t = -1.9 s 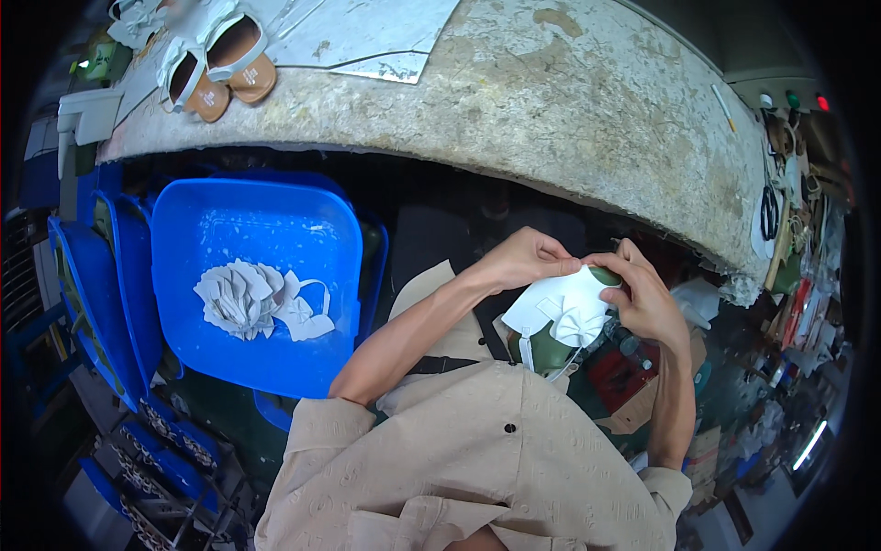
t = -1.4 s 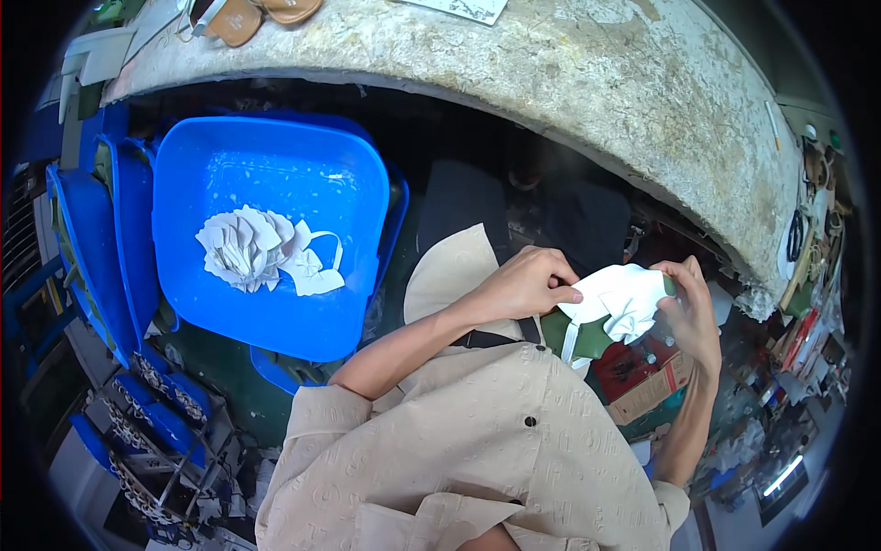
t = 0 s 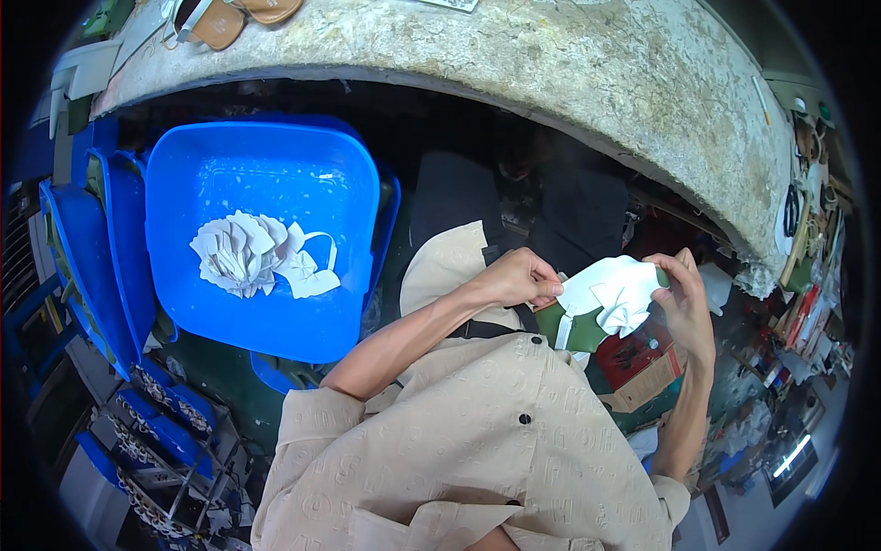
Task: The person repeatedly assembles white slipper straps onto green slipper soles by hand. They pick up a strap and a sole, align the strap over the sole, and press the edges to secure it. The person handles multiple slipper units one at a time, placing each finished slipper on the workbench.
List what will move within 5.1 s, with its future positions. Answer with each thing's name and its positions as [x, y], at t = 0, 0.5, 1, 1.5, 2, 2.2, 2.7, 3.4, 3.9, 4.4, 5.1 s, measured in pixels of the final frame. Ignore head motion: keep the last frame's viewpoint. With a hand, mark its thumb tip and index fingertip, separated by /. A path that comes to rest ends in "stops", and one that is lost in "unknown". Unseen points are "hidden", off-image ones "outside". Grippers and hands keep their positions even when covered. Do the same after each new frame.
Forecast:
green slipper form with white bow strap: [602, 303] [603, 301] [610, 295] [600, 297] [594, 283] [565, 276] [502, 273] [521, 286] [521, 293] [521, 312] [569, 301]
left hand: [560, 289]/[560, 290] [560, 298]/[571, 281] [619, 299]/[617, 257] [587, 232]/[608, 267] [616, 278]/[602, 252] [590, 271]/[577, 240] [439, 228]/[462, 197] [483, 268]/[484, 232] [506, 279]/[502, 244] [513, 321]/[536, 276] [532, 327]/[557, 278]
right hand: [657, 299]/[651, 267] [656, 295]/[649, 262] [654, 291]/[645, 255] [650, 289]/[634, 254] [621, 258]/[632, 212] [599, 287]/[597, 266] [549, 325]/[553, 294] [566, 315]/[562, 300] [556, 308]/[552, 309] [539, 328]/[539, 317] [593, 320]/[611, 303]

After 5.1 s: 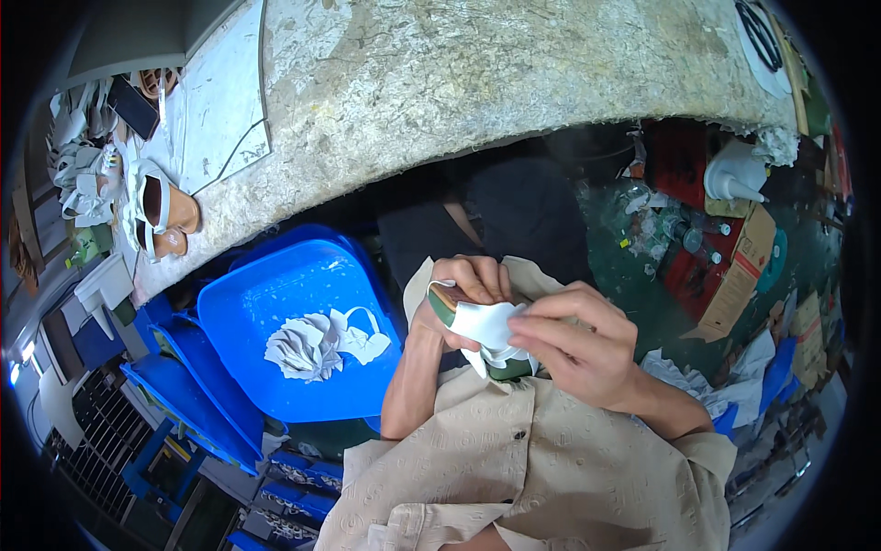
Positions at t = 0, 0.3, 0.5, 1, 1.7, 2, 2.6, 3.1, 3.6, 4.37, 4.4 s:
green slipper form with white bow strap: [489, 329] [502, 333] [504, 334] [513, 337] [510, 333] [513, 331] [503, 332] [498, 337] [490, 343] [473, 355] [473, 356]
left hand: [473, 359]/[480, 306] [492, 363]/[492, 310] [496, 361]/[494, 309] [505, 364]/[511, 315] [495, 359]/[493, 294] [497, 356]/[514, 290] [478, 358]/[496, 310] [483, 362]/[495, 314] [458, 369]/[476, 325] [435, 387]/[452, 353] [430, 390]/[448, 359]
right hand: [516, 340]/[518, 323] [512, 322]/[513, 309] [516, 323]/[517, 313] [527, 328]/[526, 324] [532, 322]/[525, 312] [529, 315]/[523, 301] [529, 320]/[510, 272] [513, 319]/[486, 285] [520, 333]/[493, 298] [523, 395]/[517, 321] [520, 408]/[515, 320]

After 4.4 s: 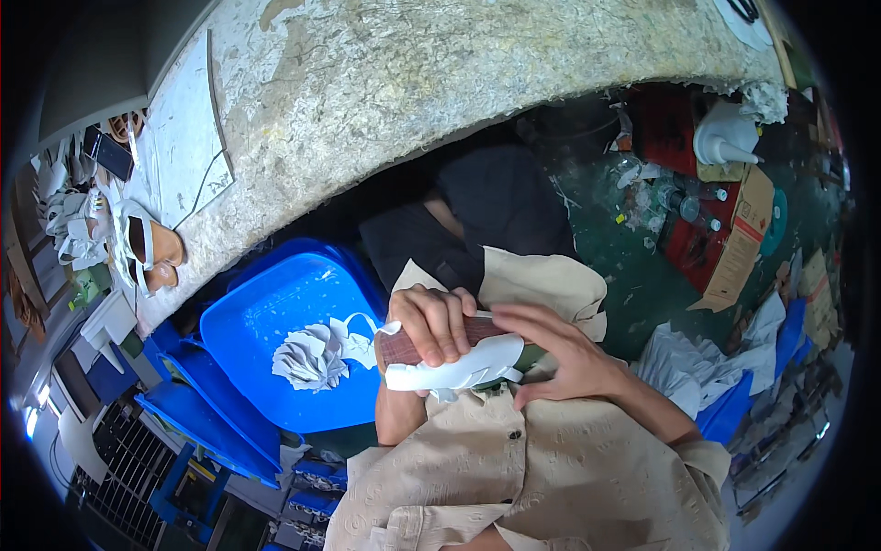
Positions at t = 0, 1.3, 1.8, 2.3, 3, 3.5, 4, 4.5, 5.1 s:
green slipper form with white bow strap: [457, 358] [456, 361] [466, 322] [469, 341] [468, 341] [471, 342] [464, 331] [427, 266] [402, 247]
left hand: [416, 396]/[429, 364] [423, 388]/[430, 367] [436, 347]/[413, 276] [444, 349]/[437, 298] [438, 364]/[410, 317] [429, 374]/[445, 363] [441, 371]/[430, 310] [307, 284]/[358, 197] [307, 262]/[335, 196]
right hand: [514, 405]/[498, 317] [491, 394]/[477, 319] [508, 365]/[514, 289] [513, 366]/[512, 300] [515, 366]/[515, 299] [516, 368]/[511, 301] [513, 365]/[507, 292] [525, 337]/[509, 246] [493, 292]/[477, 243]

